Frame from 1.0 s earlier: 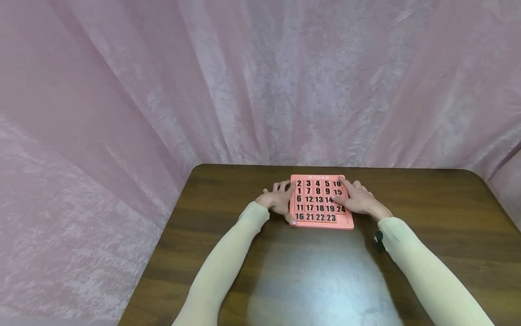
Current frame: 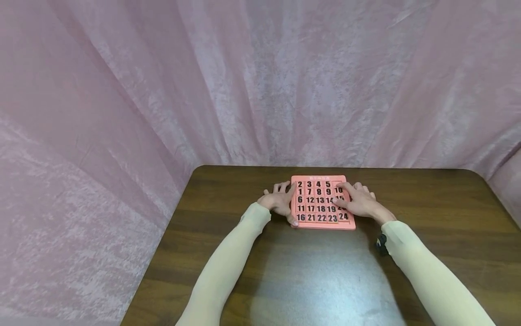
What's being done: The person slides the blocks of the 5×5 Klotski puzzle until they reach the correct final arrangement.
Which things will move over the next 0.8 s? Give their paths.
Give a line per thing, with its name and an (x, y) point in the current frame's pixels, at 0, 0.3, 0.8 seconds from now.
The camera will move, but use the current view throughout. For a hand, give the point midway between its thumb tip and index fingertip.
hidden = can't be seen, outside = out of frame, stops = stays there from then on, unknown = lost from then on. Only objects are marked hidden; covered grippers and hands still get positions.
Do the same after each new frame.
right hand: (332, 191) (334, 195) (339, 212)

